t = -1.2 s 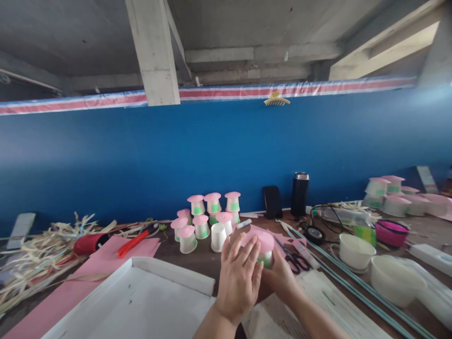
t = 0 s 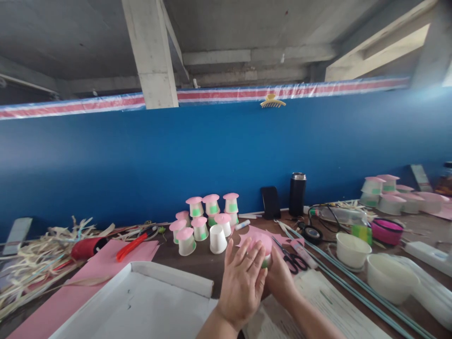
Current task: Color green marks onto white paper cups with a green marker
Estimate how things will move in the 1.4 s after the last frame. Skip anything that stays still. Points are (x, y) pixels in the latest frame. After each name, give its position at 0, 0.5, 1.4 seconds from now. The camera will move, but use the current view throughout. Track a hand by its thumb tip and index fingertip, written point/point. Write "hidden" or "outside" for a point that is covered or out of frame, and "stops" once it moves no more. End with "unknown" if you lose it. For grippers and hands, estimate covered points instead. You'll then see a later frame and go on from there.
left hand: (263, 272)/(269, 247) (257, 267)/(240, 238) (262, 270)/(246, 236)
right hand: (256, 259)/(258, 246) (257, 255)/(263, 236) (258, 260)/(262, 239)

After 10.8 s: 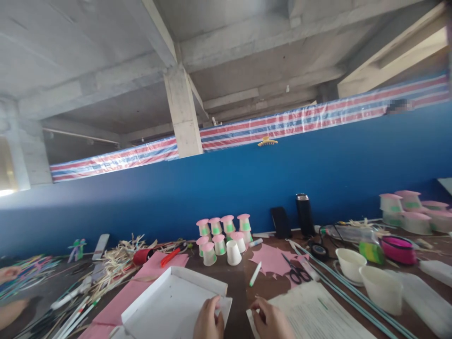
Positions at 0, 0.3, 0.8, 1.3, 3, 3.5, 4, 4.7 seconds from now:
green marker with white barrel: (256, 274) (256, 274) (256, 274) (256, 274) (274, 240) (270, 252) (267, 258) (270, 258)
white paper cup: (233, 252) (233, 252) (233, 252) (233, 252) (233, 252) (234, 250) (233, 246) (251, 252)
left hand: (216, 312)/(221, 298) (218, 313)/(222, 301) (219, 313)/(224, 303) (219, 314)/(226, 306) (230, 288)/(232, 283) (234, 249)/(222, 242) (234, 245)/(226, 240) (246, 245)/(247, 241)
right hand: (256, 309)/(252, 313) (256, 312)/(252, 315) (256, 312)/(252, 315) (257, 311)/(252, 315) (270, 240)/(270, 235) (266, 252)/(265, 254) (260, 254)/(259, 256) (258, 257)/(261, 266)

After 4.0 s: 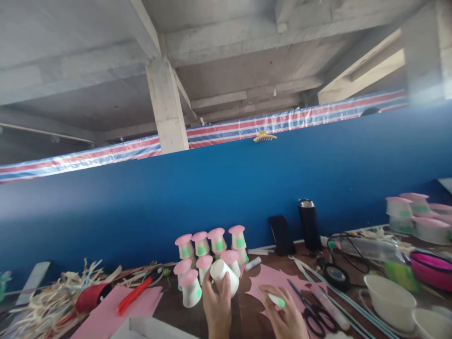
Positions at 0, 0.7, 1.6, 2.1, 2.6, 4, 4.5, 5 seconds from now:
green marker with white barrel: (274, 299) (276, 296) (279, 295) (278, 294) (277, 297) (285, 309) (278, 298) (281, 296)
white paper cup: (224, 277) (248, 288) (253, 280) (254, 279) (252, 280) (272, 270) (268, 286) (265, 295)
white paper cup: hidden hidden hidden hidden hidden (254, 278) (252, 281) (223, 274)
left hand: (225, 277)/(214, 268) (243, 280)/(243, 271) (264, 292)/(249, 269) (263, 292)/(239, 267) (253, 285)/(239, 267) (267, 300)/(253, 273) (263, 296)/(246, 269) (224, 285)/(215, 278)
right hand: (264, 295)/(261, 295) (261, 298)/(265, 309) (264, 299)/(269, 309) (264, 299)/(267, 310) (264, 299)/(271, 315) (273, 291)/(274, 288) (265, 298)/(272, 311) (267, 295)/(268, 298)

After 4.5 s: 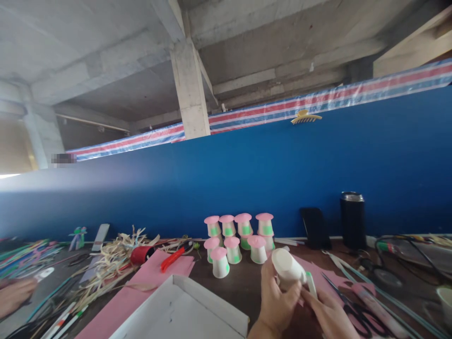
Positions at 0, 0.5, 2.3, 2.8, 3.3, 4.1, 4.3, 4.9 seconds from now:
green marker with white barrel: (312, 287) (317, 286) (327, 303) (327, 302) (326, 303) (324, 306) stops
white paper cup: (300, 274) (297, 282) (296, 267) (295, 266) (291, 261) (284, 255) (281, 255) (294, 260)
white paper cup: (285, 266) (251, 256) (252, 264) stops
left hand: (299, 283)/(277, 254) (252, 265)/(243, 258) (306, 281)/(302, 264) (304, 280)/(301, 262) unknown
right hand: (297, 285)/(304, 298) (301, 282)/(299, 286) (318, 283)/(314, 274) (319, 282)/(311, 272) (314, 284)/(310, 269) (309, 280)/(304, 271) (309, 280)/(305, 274) (304, 277)/(305, 285)

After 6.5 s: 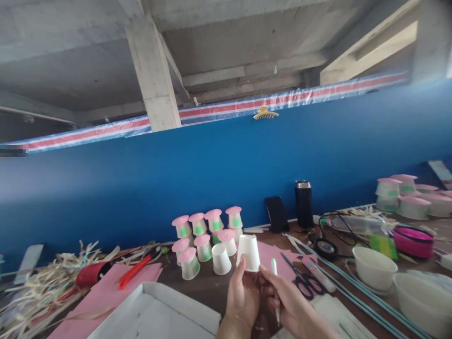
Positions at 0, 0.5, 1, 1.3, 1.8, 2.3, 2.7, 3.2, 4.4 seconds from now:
green marker with white barrel: (276, 292) (278, 284) (278, 270) (279, 274) stops
white paper cup: (248, 253) (246, 257) (246, 256) (249, 257) (250, 256) (251, 258) (252, 259) (254, 259) (255, 260)
left hand: (243, 256)/(258, 259) (244, 257)/(251, 255) (242, 257)/(242, 252) (244, 259)/(245, 251) (250, 261)/(247, 251) (245, 258)/(245, 253) (247, 258)/(248, 254) (250, 259)/(252, 253) (253, 260)/(255, 251)
right hand: (260, 267)/(261, 276) (264, 263)/(263, 269) (277, 256)/(266, 265) (265, 268)/(262, 255) stops

